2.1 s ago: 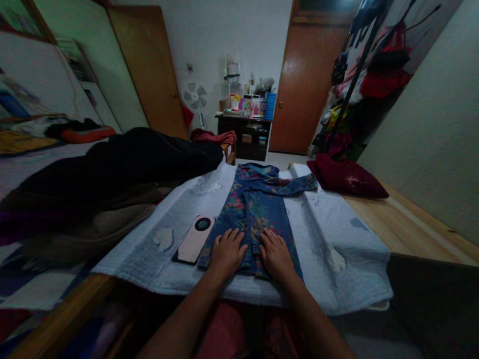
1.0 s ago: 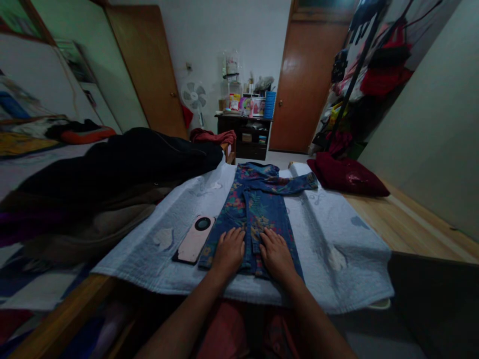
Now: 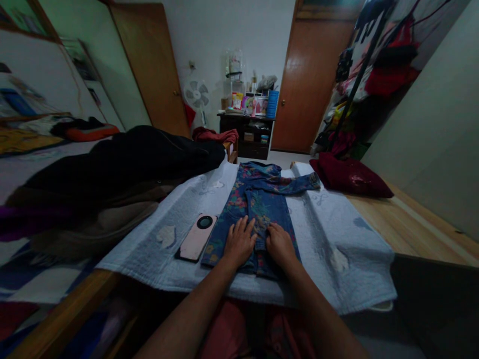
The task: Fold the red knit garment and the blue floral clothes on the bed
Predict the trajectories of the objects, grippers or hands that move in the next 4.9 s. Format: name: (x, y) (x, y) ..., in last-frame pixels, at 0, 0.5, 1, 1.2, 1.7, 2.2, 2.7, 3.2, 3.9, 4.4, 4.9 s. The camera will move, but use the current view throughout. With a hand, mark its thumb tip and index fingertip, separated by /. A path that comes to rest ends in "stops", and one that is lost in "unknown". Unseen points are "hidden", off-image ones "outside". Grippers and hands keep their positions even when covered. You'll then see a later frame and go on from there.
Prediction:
right hand: (270, 236)/(266, 230) (266, 236)/(266, 223) (271, 239)/(274, 225) (276, 241)/(280, 227) (266, 230)/(268, 218) (267, 231)/(273, 220) (274, 244)/(277, 232) (277, 257)/(280, 238) (269, 244)/(264, 237) (259, 254)/(265, 238) (263, 263)/(268, 242)

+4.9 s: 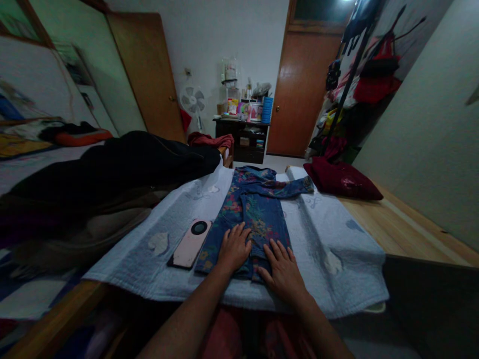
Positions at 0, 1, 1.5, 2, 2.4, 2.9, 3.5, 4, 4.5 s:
left hand: (249, 242)/(251, 230) (249, 241)/(251, 230) (249, 242)/(251, 230) (240, 217)/(242, 208) (237, 203)/(240, 201) (240, 192)/(242, 191) (245, 181)/(245, 180) (247, 183)/(248, 178) (252, 184)/(250, 179)
right hand: (258, 268)/(263, 246) (259, 231)/(259, 222) (267, 230)/(271, 219) (272, 222)/(275, 221) (258, 210)/(259, 203) (262, 208)/(266, 200) (259, 209)/(259, 202) (269, 204)/(269, 202) (297, 181)/(305, 177)

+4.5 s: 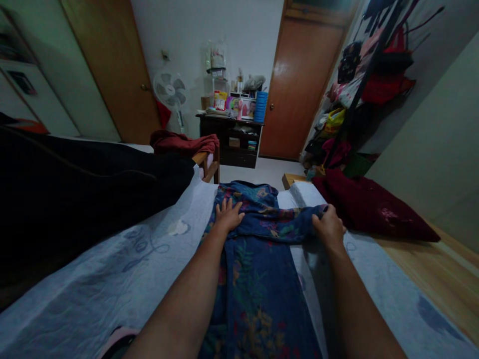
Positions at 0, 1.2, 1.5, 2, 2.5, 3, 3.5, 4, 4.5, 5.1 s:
right hand: (316, 215)/(326, 207) (343, 225)/(340, 223) (335, 229)/(335, 226) (294, 281)/(287, 276) (228, 354)/(214, 358) (225, 328)/(221, 317) (263, 232)/(261, 228) (263, 238)/(259, 227) (259, 235)/(256, 232) (258, 233)/(258, 227)

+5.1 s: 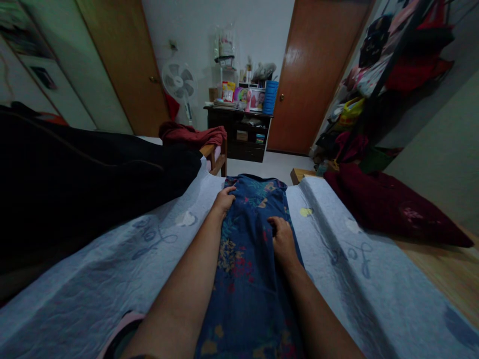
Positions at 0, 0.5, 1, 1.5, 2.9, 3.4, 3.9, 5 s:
blue floral long-sleeved top: (253, 239) (253, 240) (253, 239) (252, 240) (253, 243) (251, 245) (248, 255) (246, 299)
left hand: (236, 199)/(237, 188) (237, 200)/(239, 189) (242, 189)/(244, 187) (239, 191)/(241, 182) (251, 210)/(249, 201) (256, 222)/(255, 211) (245, 280)/(248, 255) outside/(212, 322)
right hand: (266, 228)/(265, 222) (269, 231)/(268, 226) (268, 231)/(268, 230) (271, 231)/(269, 230) (276, 234)/(273, 223) (259, 237)/(258, 221) (258, 237)/(260, 220) outside/(259, 325)

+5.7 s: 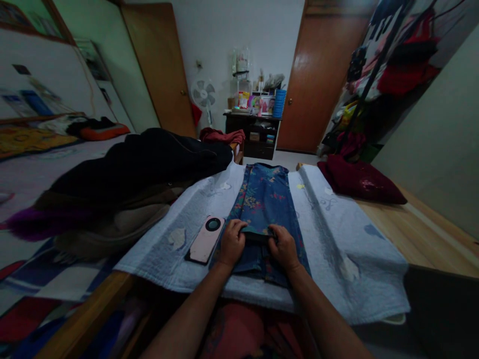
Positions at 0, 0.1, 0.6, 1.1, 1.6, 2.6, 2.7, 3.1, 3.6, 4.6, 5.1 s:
blue floral long-sleeved top: (263, 212) (264, 212) (266, 212) (267, 212) (268, 213) (268, 212) (268, 212) (267, 212) (266, 211) (266, 202) (267, 200)
left hand: (240, 234)/(249, 226) (240, 236)/(249, 228) (237, 236)/(247, 229) (237, 237)/(246, 230) (237, 238)/(245, 230) (243, 240)/(247, 239) (242, 241)/(248, 239) (260, 249)/(266, 242) (266, 235)/(266, 221) (262, 194)/(263, 189) (262, 188)/(262, 184)
right hand: (272, 238)/(267, 227) (272, 239)/(266, 230) (267, 238)/(263, 234) (265, 240)/(261, 237) (270, 238)/(264, 235) (269, 235)/(264, 239) (274, 229)/(268, 231) (269, 235)/(262, 231) (265, 205)/(259, 200) (277, 193)/(274, 191) (278, 192)/(273, 191)

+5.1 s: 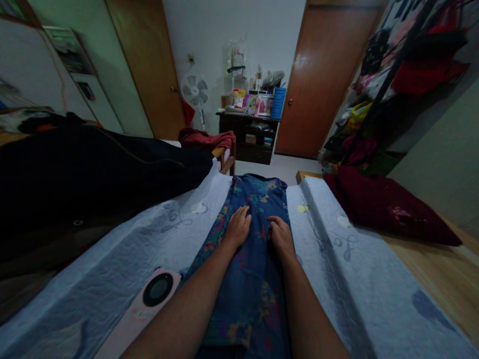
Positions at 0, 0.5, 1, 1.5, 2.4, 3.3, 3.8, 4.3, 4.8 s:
left hand: (249, 216)/(249, 207) (249, 215)/(250, 208) (250, 216)/(251, 208) (252, 220)/(252, 209) (248, 220)/(246, 209) (245, 218)/(244, 209) (249, 216)/(243, 206) (248, 198)/(244, 190) (250, 192)/(246, 185)
right hand: (272, 223)/(265, 220) (264, 226)/(262, 216) (261, 224)/(260, 217) (266, 221)/(264, 217) (251, 231)/(256, 216) (247, 231)/(252, 216) stops

